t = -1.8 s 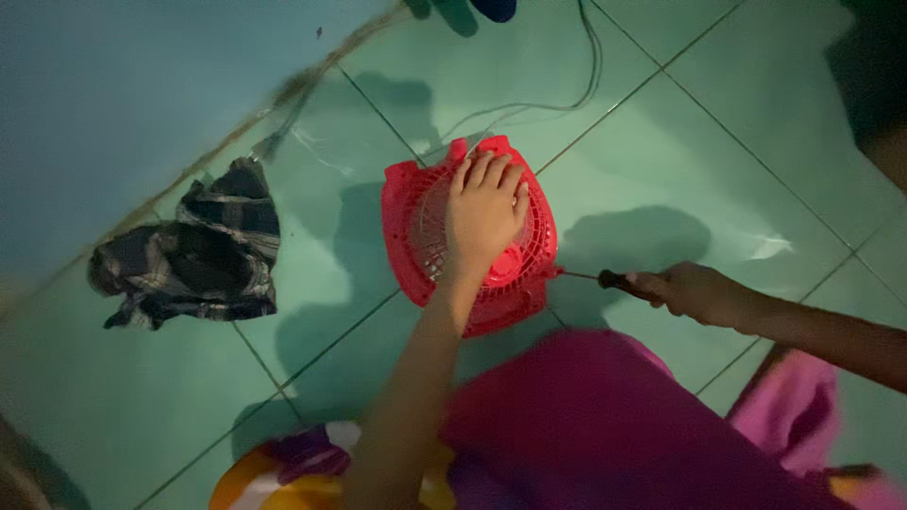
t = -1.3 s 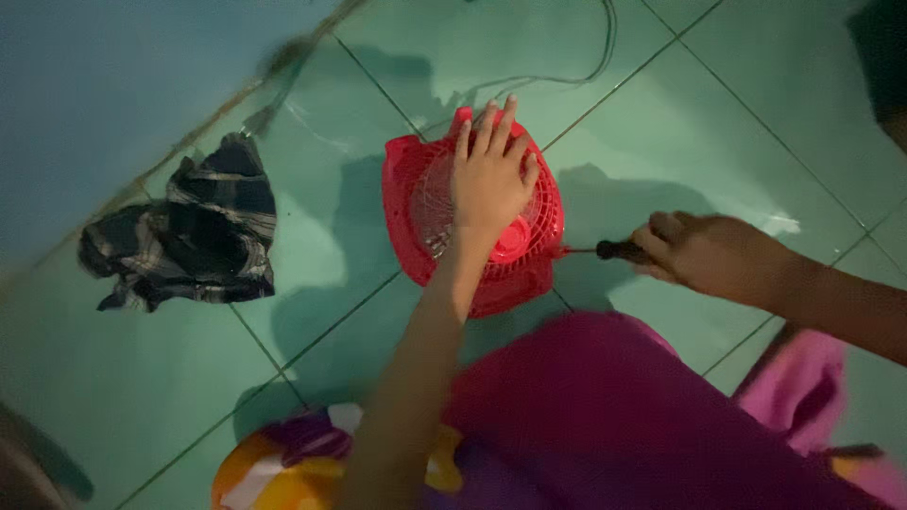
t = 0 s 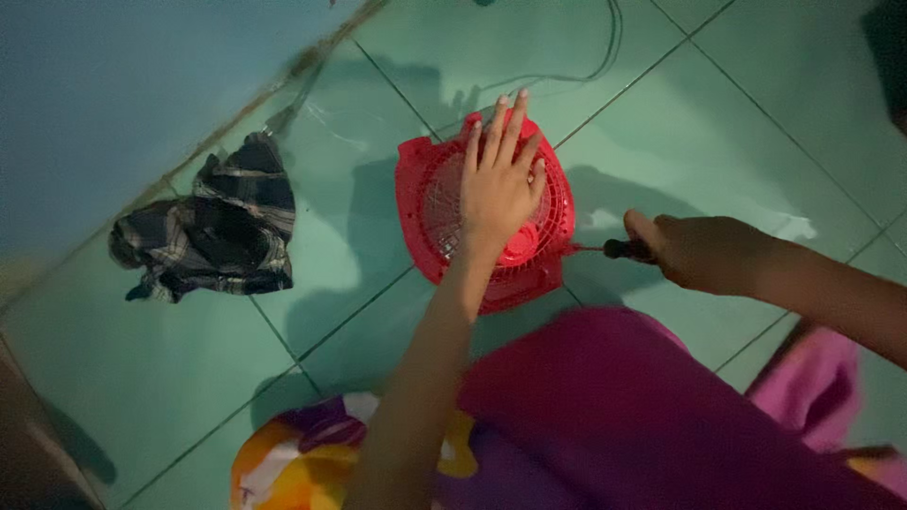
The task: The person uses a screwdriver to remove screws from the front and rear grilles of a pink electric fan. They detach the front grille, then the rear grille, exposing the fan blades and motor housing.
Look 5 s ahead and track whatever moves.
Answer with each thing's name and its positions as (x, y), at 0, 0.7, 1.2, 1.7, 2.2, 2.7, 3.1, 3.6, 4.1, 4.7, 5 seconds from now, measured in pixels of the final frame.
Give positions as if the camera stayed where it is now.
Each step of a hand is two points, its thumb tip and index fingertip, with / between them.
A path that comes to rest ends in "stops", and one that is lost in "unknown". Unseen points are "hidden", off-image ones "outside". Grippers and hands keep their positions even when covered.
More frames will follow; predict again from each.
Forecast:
left hand: (535, 162)/(530, 132) (542, 160)/(549, 109) (542, 162)/(531, 140) (546, 164)/(542, 110) (545, 160)/(562, 123) (538, 169)/(530, 144) (538, 169)/(528, 125) (537, 172)/(529, 146) stops
right hand: (657, 264)/(642, 242) (646, 258)/(643, 237) (629, 253)/(652, 224) (639, 258)/(659, 228) (653, 265)/(649, 242) (648, 255)/(659, 231) (628, 256)/(660, 234) (612, 265)/(651, 241) (637, 264)/(630, 236) (649, 260)/(638, 236) (622, 269)/(645, 228)

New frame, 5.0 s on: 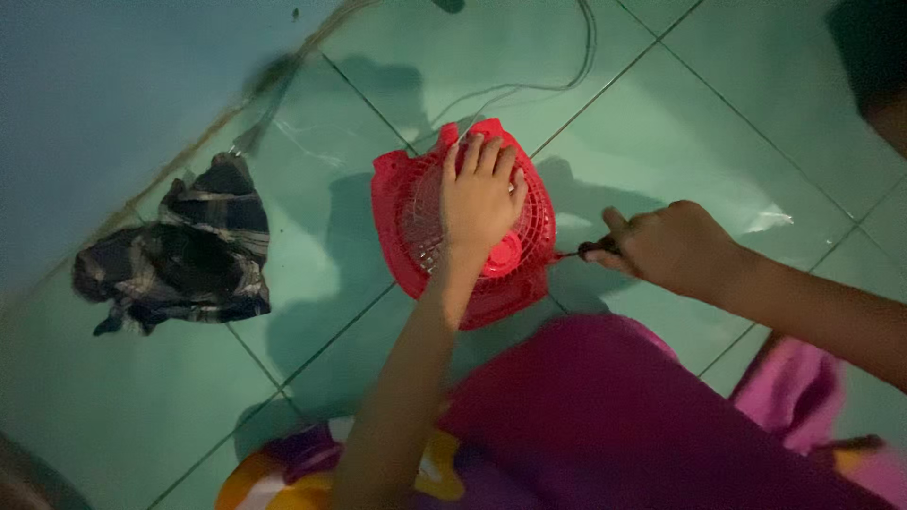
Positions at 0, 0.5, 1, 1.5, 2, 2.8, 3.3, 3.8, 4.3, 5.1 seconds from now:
left hand: (517, 176)/(506, 150) (523, 177)/(509, 151) (520, 179)/(518, 135) (518, 175)/(522, 131) (515, 173)/(508, 137) (521, 176)/(509, 121) (523, 175)/(504, 148) stops
right hand: (604, 268)/(626, 226) (594, 265)/(612, 241) (625, 256)/(569, 250) (624, 257)/(597, 229) (635, 252)/(604, 219) (620, 243)/(605, 224) (605, 264)/(636, 238) (620, 255)/(623, 227) (628, 248)/(616, 230) (610, 267)/(644, 238)

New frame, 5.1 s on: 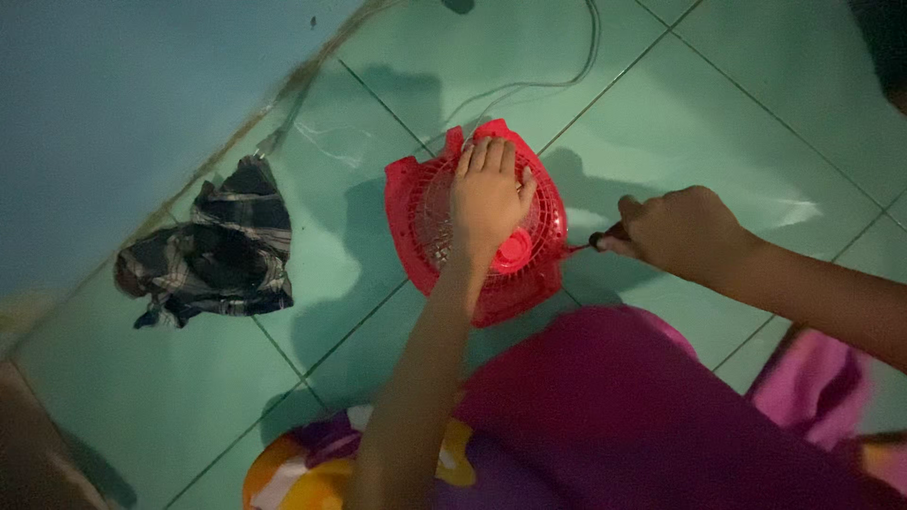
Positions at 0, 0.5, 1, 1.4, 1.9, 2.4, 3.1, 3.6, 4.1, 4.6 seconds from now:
black-handled screwdriver: (605, 238) (609, 242) (649, 244) (702, 187) (690, 189) (680, 193) (686, 211) stops
left hand: (526, 168)/(505, 139) (526, 170)/(503, 141) (525, 166)/(509, 138) (526, 163)/(512, 115) (525, 161)/(509, 130) (524, 157)/(509, 131) (517, 162)/(512, 151) (421, 275)/(411, 253) (428, 281)/(413, 261) (437, 291)/(415, 262)
right hand: (615, 256)/(650, 226) (609, 261)/(646, 231) (665, 257)/(689, 248) (721, 209)/(718, 196) (684, 198)/(685, 209) (666, 209)/(698, 182) (558, 268)/(564, 231) (560, 279)/(567, 264) (560, 264)/(558, 212) (580, 266)/(575, 227)

